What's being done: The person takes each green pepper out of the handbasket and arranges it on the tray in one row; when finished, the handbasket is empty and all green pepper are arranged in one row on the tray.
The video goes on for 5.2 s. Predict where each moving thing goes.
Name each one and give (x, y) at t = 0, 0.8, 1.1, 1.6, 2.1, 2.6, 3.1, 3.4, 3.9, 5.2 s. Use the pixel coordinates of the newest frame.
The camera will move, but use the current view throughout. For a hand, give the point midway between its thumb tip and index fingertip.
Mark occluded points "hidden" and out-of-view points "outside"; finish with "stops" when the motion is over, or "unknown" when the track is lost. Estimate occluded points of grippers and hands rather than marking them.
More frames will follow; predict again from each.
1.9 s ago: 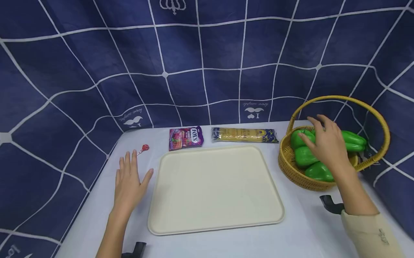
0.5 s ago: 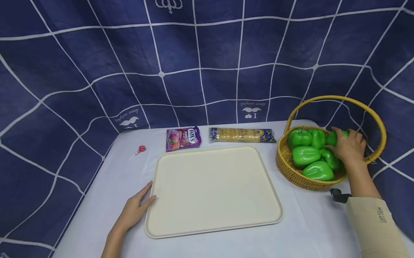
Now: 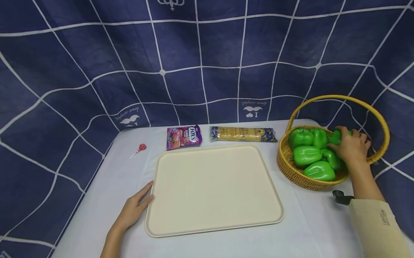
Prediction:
green bell pepper: (342, 138) (290, 137) (248, 138) (194, 151) (180, 161) (175, 160) (172, 161) (164, 162) (158, 162) (158, 164)
right hand: (336, 135) (289, 136) (248, 139) (189, 151) (174, 161) (168, 159) (168, 161) (160, 161) (154, 162) (244, 146)

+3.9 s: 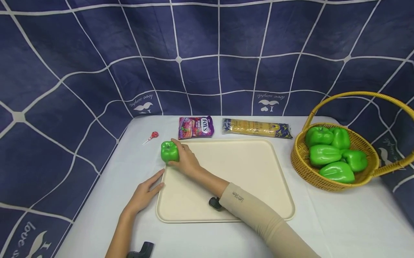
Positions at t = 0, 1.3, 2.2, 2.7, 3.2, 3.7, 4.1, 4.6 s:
green bell pepper: (325, 155) (325, 155) (323, 154) (322, 152) (313, 141) (253, 141) (213, 145) (195, 152)
right hand: (166, 151) (259, 141) (313, 155) (317, 152) (314, 143) (254, 142) (212, 145) (195, 151)

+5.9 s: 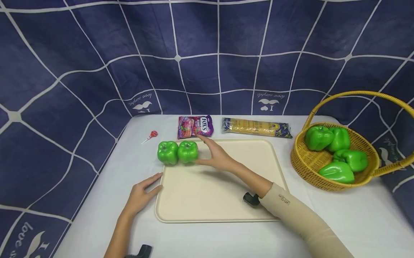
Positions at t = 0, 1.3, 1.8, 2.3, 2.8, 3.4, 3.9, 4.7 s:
green bell pepper: (319, 138) (319, 138) (318, 137) (318, 138) (318, 141) (321, 142) (293, 138) (221, 151)
right hand: (194, 149) (330, 124) (321, 132) (320, 135) (319, 139) (323, 139) (295, 137) (219, 149)

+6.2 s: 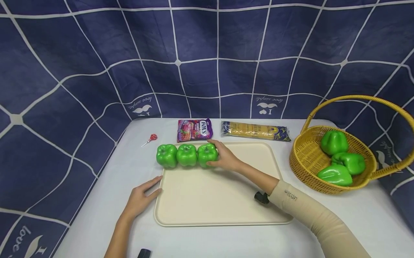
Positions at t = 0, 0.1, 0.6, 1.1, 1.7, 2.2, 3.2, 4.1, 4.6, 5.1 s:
green bell pepper: (334, 143) (334, 143) (334, 143) (334, 143) (334, 143) (336, 142) (331, 138) (306, 145) (275, 143) (260, 147)
right hand: (205, 152) (205, 152) (209, 154) (258, 154) (337, 134) (342, 135) (333, 135) (306, 146) (276, 144) (257, 148)

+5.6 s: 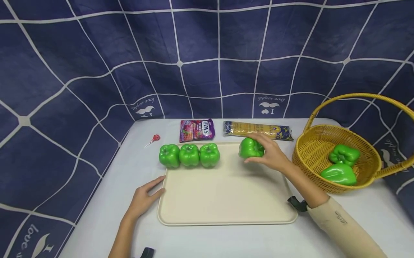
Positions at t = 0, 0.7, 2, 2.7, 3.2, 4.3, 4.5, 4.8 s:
green bell pepper: (252, 149) (238, 155) (229, 154) stops
green bell pepper: (345, 155) (345, 155) (345, 155) (345, 155) (345, 155) (341, 154) (334, 152) (330, 151)
right hand: (245, 150) (231, 156) (227, 154) (257, 154) (328, 147) (338, 149) (331, 147) (325, 146)

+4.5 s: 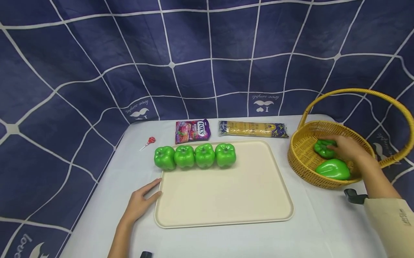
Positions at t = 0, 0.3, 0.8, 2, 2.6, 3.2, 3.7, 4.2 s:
green bell pepper: (327, 148) (323, 147) (322, 145) (270, 148) (253, 153) (246, 154) stops
right hand: (325, 143) (319, 142) (318, 144) (272, 148) (251, 150) (247, 153) (248, 155) (276, 158)

